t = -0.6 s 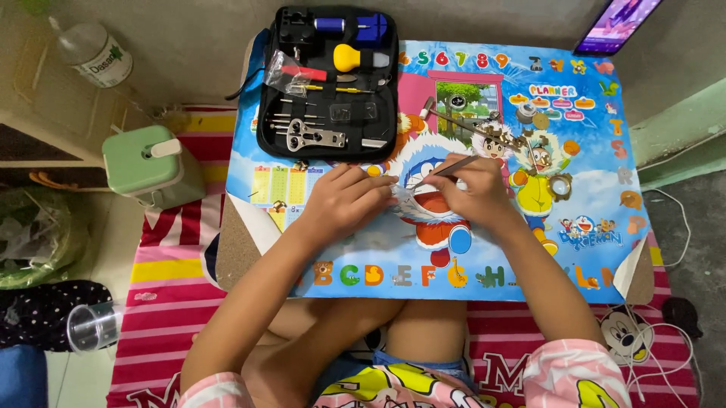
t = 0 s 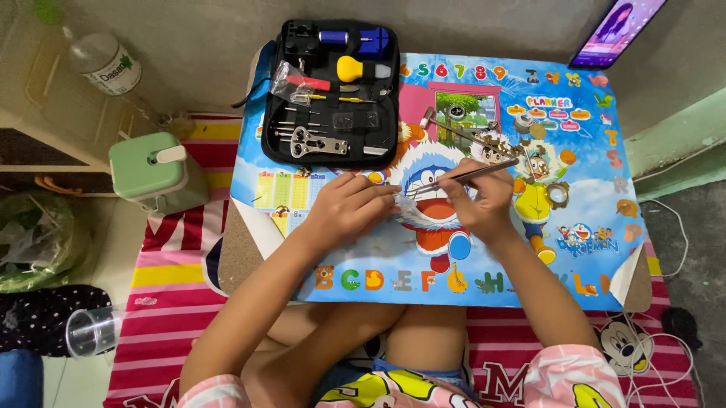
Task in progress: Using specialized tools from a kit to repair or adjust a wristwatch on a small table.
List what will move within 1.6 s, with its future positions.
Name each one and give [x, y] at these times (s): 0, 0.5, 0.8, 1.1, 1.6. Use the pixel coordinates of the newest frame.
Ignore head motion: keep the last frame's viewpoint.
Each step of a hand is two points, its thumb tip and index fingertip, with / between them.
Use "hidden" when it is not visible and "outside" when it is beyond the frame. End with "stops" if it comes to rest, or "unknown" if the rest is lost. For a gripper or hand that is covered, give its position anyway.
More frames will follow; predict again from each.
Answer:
metal tweezers: [463, 177] [444, 180] [443, 179] [446, 179] [468, 160]
right hand: [436, 177]/[438, 184] [429, 182]/[426, 184] [422, 185]/[425, 188] [428, 182]/[433, 191] [454, 161]/[448, 175]

